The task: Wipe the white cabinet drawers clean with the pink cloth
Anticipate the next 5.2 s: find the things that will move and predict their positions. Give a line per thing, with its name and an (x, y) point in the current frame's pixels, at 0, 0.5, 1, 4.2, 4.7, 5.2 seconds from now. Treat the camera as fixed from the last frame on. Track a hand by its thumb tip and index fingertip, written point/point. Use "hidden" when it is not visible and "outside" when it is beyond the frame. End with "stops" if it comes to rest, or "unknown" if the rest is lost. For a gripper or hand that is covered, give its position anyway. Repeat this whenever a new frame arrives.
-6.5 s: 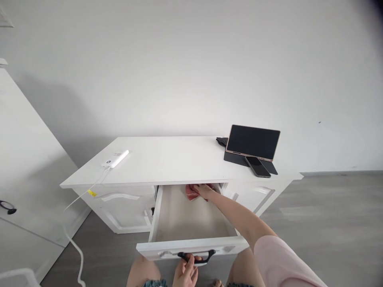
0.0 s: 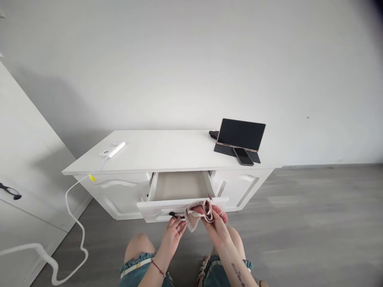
pink patterned cloth: hidden (241, 214) (226, 219) hidden hidden (220, 217)
white drawer with black handle: (178, 209) (183, 209) (181, 194) (181, 181) stops
white drawer with black handle: hidden hidden (192, 185) (192, 185) (190, 181) (187, 203)
left hand: (181, 218)/(177, 218) (180, 213)/(178, 216) (181, 197)/(179, 199) (179, 202)/(178, 200) (179, 201)/(178, 202) (180, 216)/(178, 216)

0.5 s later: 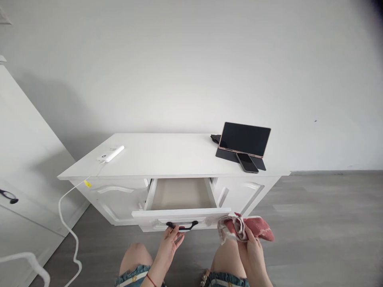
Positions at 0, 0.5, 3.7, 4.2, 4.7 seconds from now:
pink patterned cloth: (245, 229) (229, 234) hidden hidden (222, 230)
white drawer with black handle: (181, 219) (180, 202) (180, 187) stops
white drawer with black handle: hidden (189, 198) (189, 198) (189, 191) (183, 219)
left hand: (178, 225)/(176, 228) (179, 206)/(177, 209) (178, 210)/(177, 208) (179, 209)/(177, 210) (179, 225)/(177, 226)
right hand: (243, 224)/(243, 221) (222, 236)/(227, 234) unknown

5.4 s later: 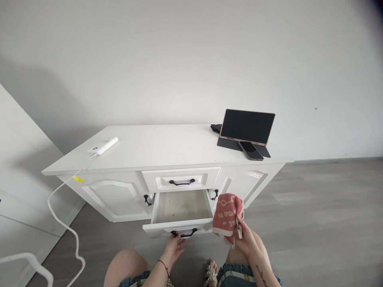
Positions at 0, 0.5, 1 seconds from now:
pink patterned cloth: (227, 216) (222, 220) (216, 224)
white drawer with black handle: (181, 229) (183, 229) (182, 239)
left hand: (181, 232)/(179, 233) (181, 234)/(179, 235) (182, 243)/(179, 243)

